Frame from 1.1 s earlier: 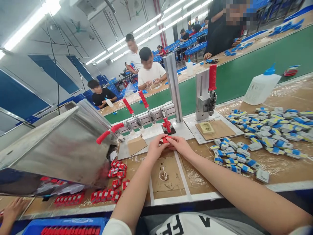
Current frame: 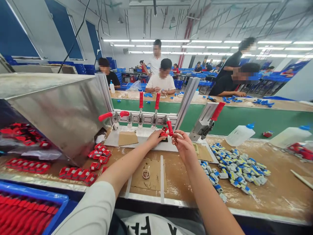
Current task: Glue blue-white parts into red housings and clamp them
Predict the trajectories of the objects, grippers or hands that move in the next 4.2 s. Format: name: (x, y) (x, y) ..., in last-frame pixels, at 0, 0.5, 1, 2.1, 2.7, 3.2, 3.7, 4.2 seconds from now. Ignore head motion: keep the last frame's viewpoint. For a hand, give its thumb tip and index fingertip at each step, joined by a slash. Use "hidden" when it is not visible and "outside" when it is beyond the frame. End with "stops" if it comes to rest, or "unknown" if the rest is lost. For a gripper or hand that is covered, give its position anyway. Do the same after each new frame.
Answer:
assembled red housing with insert: (173, 136) (171, 136) (168, 139) hidden hidden hidden (188, 129) (188, 129)
left hand: (166, 138)/(165, 134) (165, 133)/(164, 129) (165, 133)/(165, 129) (165, 135)/(164, 129) (163, 133)/(163, 127) (164, 132)/(164, 128) (161, 137)/(161, 131) (108, 160)/(105, 160)
right hand: (177, 139)/(176, 133) (173, 131)/(169, 128) (167, 135)/(167, 135) (166, 140)/(164, 142) (169, 132)/(167, 130) (178, 136)/(178, 132) (184, 141)/(180, 141) (154, 148)/(161, 156)

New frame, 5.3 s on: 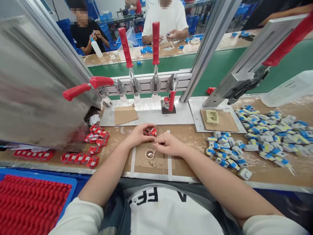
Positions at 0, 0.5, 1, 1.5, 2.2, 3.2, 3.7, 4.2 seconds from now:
thin glue stick: (154, 151) (157, 129) (158, 128) (157, 131) (156, 139) (158, 132) stops
right hand: (153, 146)/(165, 148) (159, 124)/(167, 132) (161, 124)/(168, 131) (159, 127)/(168, 134) (156, 134)/(166, 140) (161, 126)/(169, 137) (159, 127)/(169, 135) (163, 129)/(172, 135)

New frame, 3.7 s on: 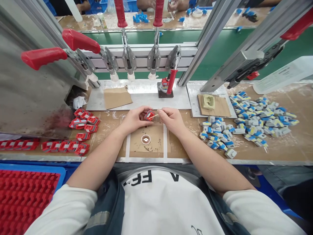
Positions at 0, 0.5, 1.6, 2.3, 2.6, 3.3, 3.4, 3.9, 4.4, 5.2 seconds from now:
small red-handled toggle clamp: (171, 82) (171, 82) (171, 82) (171, 82) (171, 82) (171, 82) (171, 82) (171, 82) (171, 82) (178, 70)
thin glue stick: (155, 116) (156, 117) (147, 138) stops
red plastic housing: (165, 82) (165, 82) (165, 82) (165, 82) (165, 82) (165, 82) (165, 82) (165, 82) (165, 82) (173, 84)
red plastic housing: (149, 116) (149, 115) (145, 108) (142, 108) (141, 109) (147, 104) (148, 103) (153, 98) (159, 93) (164, 87)
left hand: (154, 125)/(152, 111) (154, 124)/(153, 111) (152, 114)/(147, 105) (151, 114)/(144, 104) (150, 114)/(140, 106) (146, 111)/(149, 108) (149, 110)/(154, 101) (159, 105)/(160, 94) (162, 99)/(165, 89) (168, 91)/(169, 85)
right hand: (157, 110)/(167, 119) (160, 113)/(169, 119) (203, 117)/(204, 119) (196, 123)/(196, 122) (159, 109)/(160, 106) (149, 110)/(153, 108) (153, 107)/(156, 105) (160, 100)/(154, 104) (178, 89)/(178, 87) (178, 85)/(174, 79)

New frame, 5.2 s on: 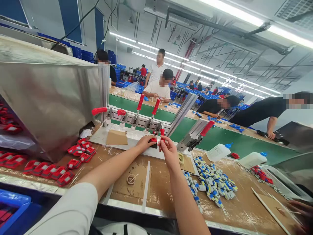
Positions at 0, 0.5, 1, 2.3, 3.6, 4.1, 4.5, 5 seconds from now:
small red-handled toggle clamp: (162, 133) (164, 131) (164, 129) (169, 121) stops
red plastic housing: (159, 140) (163, 140) (164, 139) (207, 147) stops
red plastic housing: (153, 140) (153, 136) (149, 138) (142, 137) (145, 139) (151, 137) (154, 137) (153, 137)
left hand: (156, 143)/(156, 139) (156, 139)/(155, 135) (153, 140)/(152, 139) (142, 132)/(143, 136) (149, 137)/(144, 138) (155, 137)/(149, 136) (157, 136)/(153, 135) (157, 139)/(154, 135)
right hand: (161, 141)/(160, 137) (165, 135)/(163, 130) (166, 133)/(164, 130) (146, 144)/(149, 140) (144, 144)/(145, 140) (149, 142)/(151, 137) (152, 141)/(154, 137) (153, 143)/(152, 141)

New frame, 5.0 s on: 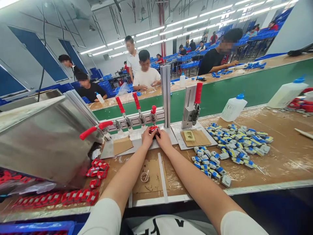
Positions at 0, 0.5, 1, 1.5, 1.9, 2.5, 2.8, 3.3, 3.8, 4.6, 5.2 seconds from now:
small red-handled toggle clamp: (154, 110) (150, 116) (146, 124) (154, 128) stops
thin glue stick: (147, 174) (147, 174) (147, 174) (147, 174) (147, 174) (147, 174) (147, 174) (147, 174) (145, 175) (153, 151) (154, 153)
red plastic housing: hidden hidden hidden hidden hidden (109, 164) (130, 156) (151, 153) (149, 153) (151, 155) (151, 155)
left hand: (158, 130)/(154, 127) (158, 130)/(156, 126) (159, 130)/(156, 126) (159, 130)/(157, 126) (150, 139)/(150, 137) (111, 163)/(108, 167) (133, 158)/(132, 153) (152, 158)/(153, 151) (150, 158)/(152, 151) (153, 160)/(153, 153) (153, 160)/(153, 152)

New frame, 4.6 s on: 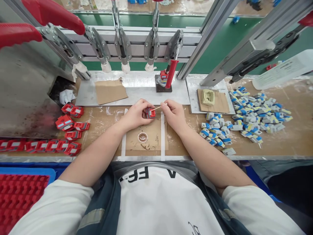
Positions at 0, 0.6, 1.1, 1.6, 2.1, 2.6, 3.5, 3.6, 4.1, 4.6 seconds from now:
thin glue stick: (157, 108) (159, 112) (145, 135) (156, 109) (157, 110) (158, 112) (145, 136) stops
red plastic housing: (151, 113) (150, 113) (150, 113) (150, 112) (150, 112) (151, 112) (150, 107) (150, 106) (151, 107) (146, 108)
blue-white plastic part: hidden hidden hidden hidden hidden hidden hidden hidden (192, 119) (158, 107)
left hand: (152, 119)/(155, 111) (153, 120)/(154, 110) (152, 119)/(153, 110) (153, 120)/(152, 111) (152, 120)/(152, 110) (152, 119)/(153, 111) (157, 116)/(154, 103) (158, 116)/(154, 102) (153, 112)/(156, 98) (139, 103)/(149, 98)
right hand: (160, 102)/(165, 112) (161, 106)/(167, 115) (144, 135)/(157, 136) (160, 103)/(166, 114) (158, 105)/(165, 115) (161, 108)/(167, 115) (196, 127)/(200, 126) (204, 132)/(209, 130) (188, 126)/(190, 119) (155, 115)/(159, 108)

